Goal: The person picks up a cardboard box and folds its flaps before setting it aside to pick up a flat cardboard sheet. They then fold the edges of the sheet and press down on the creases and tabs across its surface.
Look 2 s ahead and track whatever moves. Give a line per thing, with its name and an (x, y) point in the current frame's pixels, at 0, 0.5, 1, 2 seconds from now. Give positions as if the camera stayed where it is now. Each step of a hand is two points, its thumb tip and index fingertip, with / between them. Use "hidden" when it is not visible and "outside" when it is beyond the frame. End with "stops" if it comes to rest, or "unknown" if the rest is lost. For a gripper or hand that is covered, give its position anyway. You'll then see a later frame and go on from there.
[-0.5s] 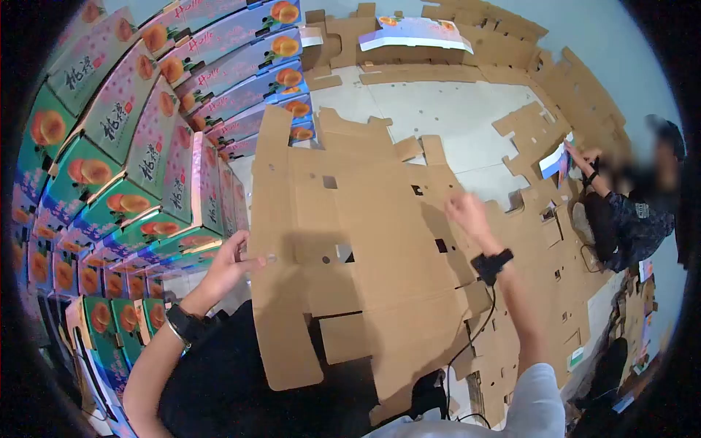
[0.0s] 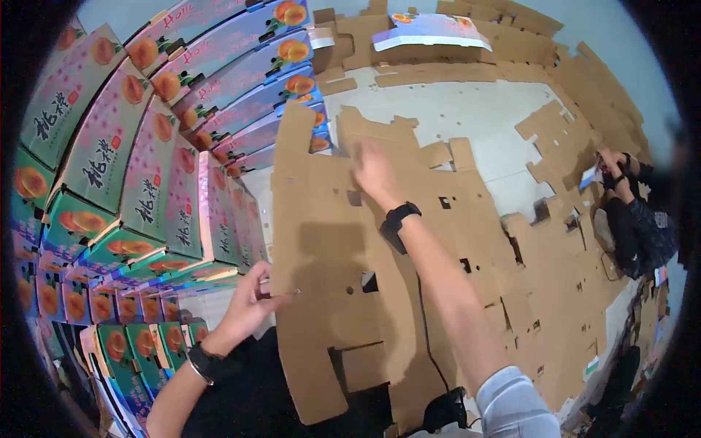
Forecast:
flat brown die-cut cardboard sheet: (381, 266) (372, 264) (375, 260) (379, 289)
right hand: (356, 165)/(360, 139) (338, 177)/(335, 167) (423, 181)/(430, 167) (393, 423)/(376, 403)

